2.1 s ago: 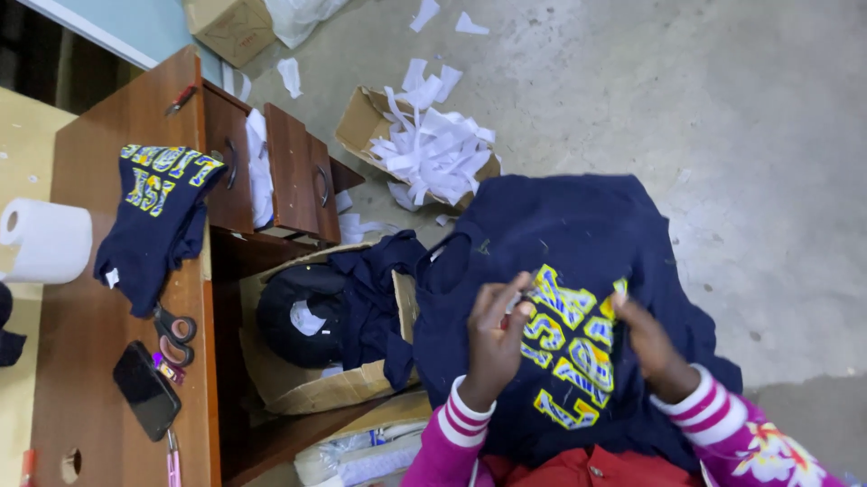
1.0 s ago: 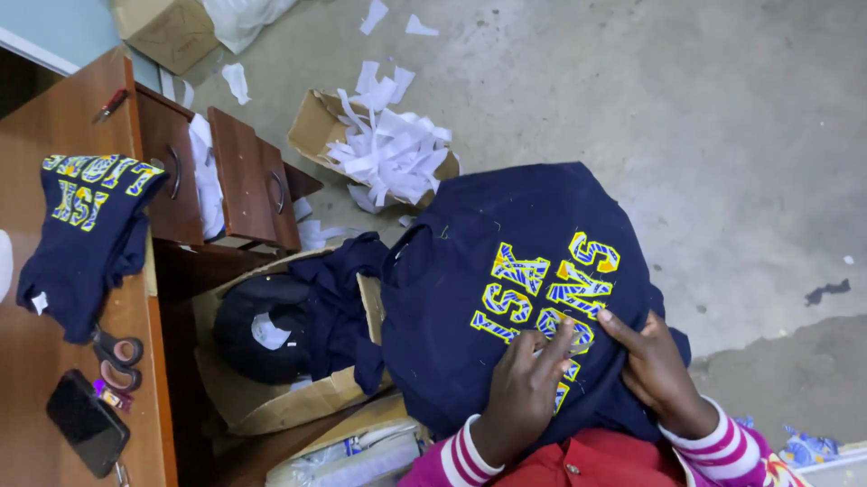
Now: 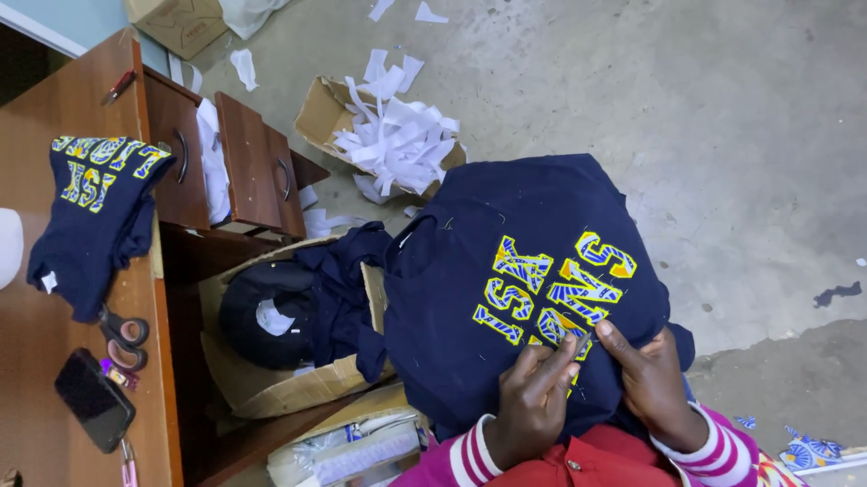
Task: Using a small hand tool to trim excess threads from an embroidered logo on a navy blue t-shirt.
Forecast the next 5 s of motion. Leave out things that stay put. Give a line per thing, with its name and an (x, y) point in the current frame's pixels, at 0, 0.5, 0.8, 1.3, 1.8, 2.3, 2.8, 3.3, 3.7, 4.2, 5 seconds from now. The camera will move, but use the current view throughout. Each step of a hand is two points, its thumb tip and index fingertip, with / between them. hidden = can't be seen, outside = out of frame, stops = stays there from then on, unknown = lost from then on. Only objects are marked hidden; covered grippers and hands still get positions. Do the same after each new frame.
small metal thread snips: (573, 346) (546, 330) (552, 324) (547, 323) (546, 325) (543, 321) (544, 319) (588, 315) (587, 314) (584, 299) (585, 284)
left hand: (569, 366)/(570, 336) (541, 342)/(540, 312) (541, 335)/(547, 309) (537, 332)/(546, 308) (532, 332)/(543, 310) (528, 323)/(547, 311) (542, 332)/(549, 301) (554, 316)/(588, 306) (554, 314)/(585, 299) (561, 314)/(579, 292) (559, 293)/(580, 267)
right hand: (598, 323)/(598, 290) (606, 335)/(603, 299) (613, 313)/(599, 281) (610, 312)/(594, 278) (610, 312)/(589, 280) (612, 314)/(600, 278) (608, 322)/(605, 282) (623, 318)/(613, 289) (623, 319)/(613, 294) (622, 320)/(613, 291) (616, 321)/(602, 289)

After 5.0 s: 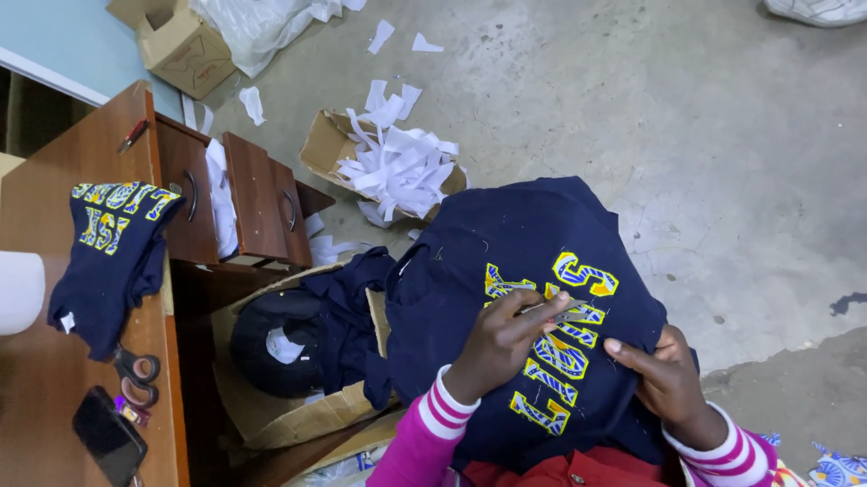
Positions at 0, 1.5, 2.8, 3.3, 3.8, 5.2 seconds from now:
small metal thread snips: (569, 310) (554, 467) (559, 412) (543, 414) hidden (526, 413)
left hand: (546, 318)/(562, 294) (571, 476)/(603, 468) (555, 432)/(548, 402) (546, 435)/(539, 392) (479, 392)/(480, 370) (517, 418)/(523, 400)
right hand: (603, 345)/(590, 313) (612, 367)/(601, 351) (576, 389)/(568, 351) (608, 397)/(576, 370) (576, 394)/(557, 374) (587, 411)/(573, 377)

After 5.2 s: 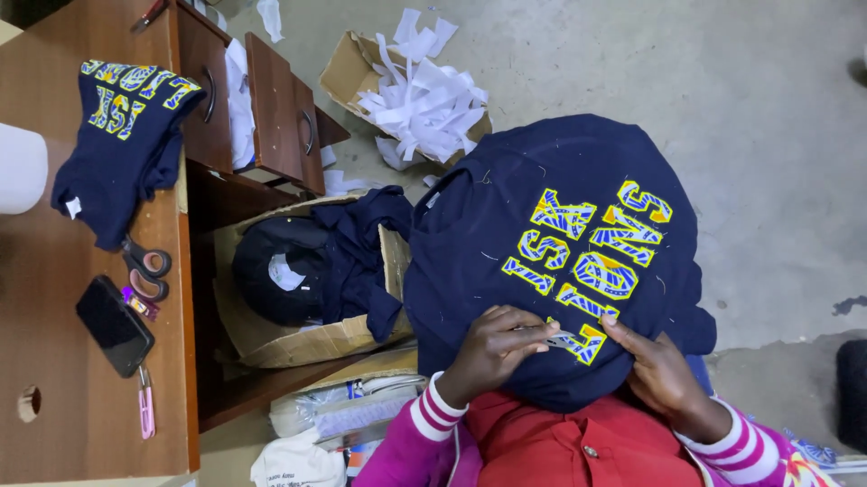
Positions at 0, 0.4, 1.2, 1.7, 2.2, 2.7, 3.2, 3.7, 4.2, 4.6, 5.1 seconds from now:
small metal thread snips: (558, 340) (559, 338) (543, 344) (549, 339) (551, 340) (538, 349) (541, 350) (546, 341) (551, 343) (566, 344) (572, 344)
left hand: (547, 345)/(558, 326) (547, 343)/(560, 329) (533, 348)/(543, 335) (537, 344)/(547, 331) (537, 342)/(550, 336) (528, 350)/(539, 338) (530, 351)/(540, 339) (531, 341)/(546, 335) (535, 344)/(548, 338) (551, 349)/(564, 334) (556, 348)/(571, 335)
right hand: (607, 354)/(601, 318) (607, 360)/(601, 320) (611, 316)/(581, 302) (611, 320)/(583, 301) (613, 319)/(584, 301) (618, 317)/(582, 306) (619, 318)/(586, 304) (618, 320)/(586, 306) (615, 320)/(584, 303) (606, 335)/(594, 296) (606, 332)/(597, 292)

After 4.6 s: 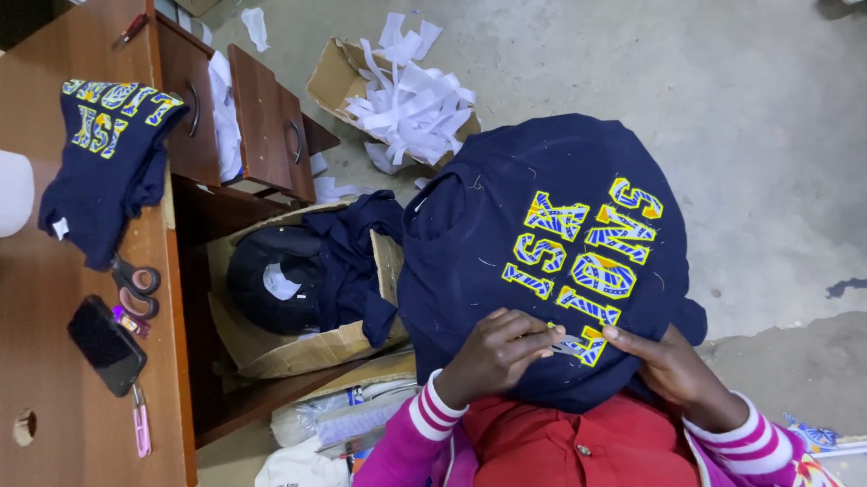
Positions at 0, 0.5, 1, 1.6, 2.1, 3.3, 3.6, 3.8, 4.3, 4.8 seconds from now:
small metal thread snips: (565, 344) (571, 344) (570, 342) (566, 353) (569, 356) (539, 286) (548, 276) stops
left hand: (551, 350)/(563, 334) (556, 349)/(570, 335) (554, 344)/(569, 339) (553, 362)/(566, 347) (561, 374)/(573, 344) (528, 286)/(536, 270) (534, 273)/(547, 266) (542, 271)/(553, 261) (536, 265)/(551, 261) (537, 265)/(551, 260)
right hand: (605, 333)/(591, 293) (604, 330)/(593, 290) (605, 329)/(591, 289) (613, 328)/(595, 302) (610, 336)/(588, 301) (607, 296)/(587, 276) (606, 304)/(592, 284) (606, 307)/(589, 286) (609, 314)/(596, 298) (604, 311)/(587, 296)

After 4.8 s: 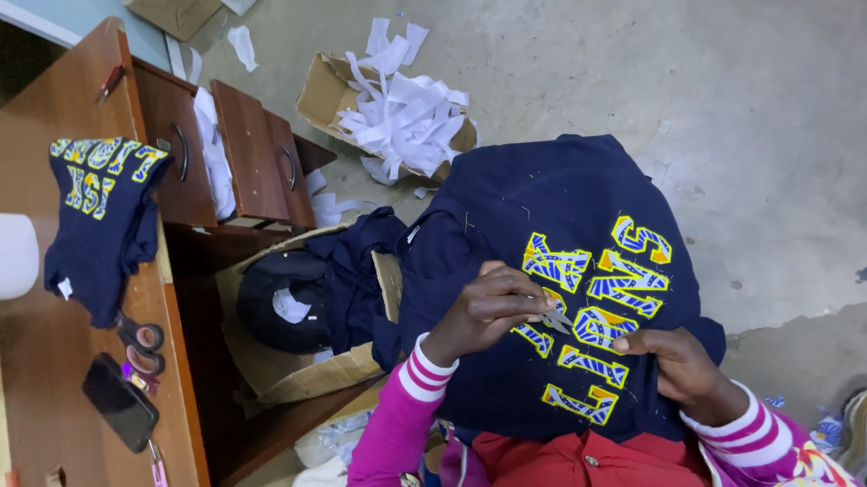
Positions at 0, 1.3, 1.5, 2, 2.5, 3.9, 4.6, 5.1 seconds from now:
small metal thread snips: (554, 319) (542, 314) (564, 375) (535, 342) (540, 333) (541, 341) (532, 335) (529, 330)
left hand: (538, 311)/(552, 306) (538, 326)/(542, 304) (558, 382)/(557, 357) (531, 353)/(530, 335) (526, 340)/(534, 326) (527, 346)/(538, 329) (519, 341)/(525, 327) (519, 338)/(524, 322)
right hand: (615, 341)/(595, 323) (614, 336)/(584, 304) (626, 336)/(583, 312) (627, 335)/(591, 296) (628, 335)/(590, 301) (629, 335)/(592, 297) (630, 333)/(595, 294) (627, 333)/(593, 290)

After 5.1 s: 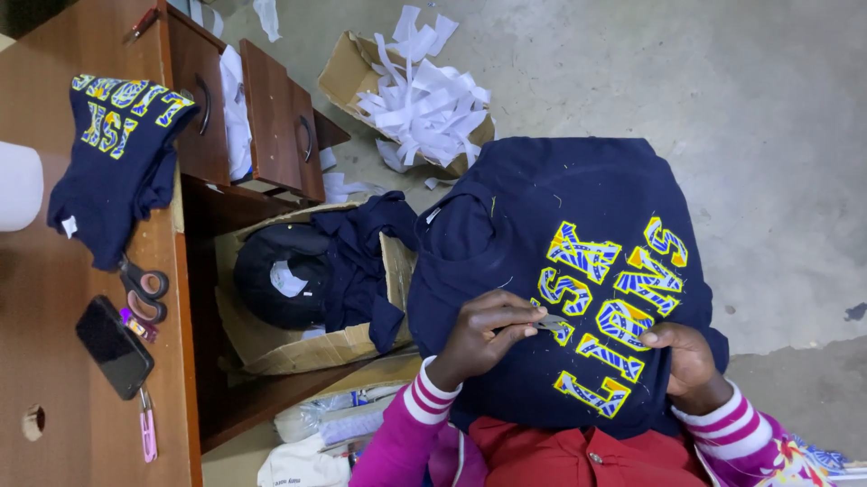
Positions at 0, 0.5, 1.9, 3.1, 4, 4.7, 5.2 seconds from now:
navy t-shirt with ISK LIONS lettering: (562, 281) (561, 281) (567, 288) (577, 277) stops
small metal thread snips: (547, 322) (534, 304) (562, 196) (616, 262) (624, 274) (611, 279) (605, 274)
left hand: (536, 329)/(543, 313) (534, 314)/(533, 294) (549, 244)/(567, 208) (592, 264)/(618, 251) (597, 273)/(625, 255) (588, 278)/(613, 262) (585, 279)/(605, 260)
right hand: (639, 338)/(607, 294) (639, 336)/(602, 292) (618, 353)/(604, 312) (674, 273)/(649, 265) (676, 316)/(676, 289) (687, 275)/(638, 267) (685, 277)/(638, 268)

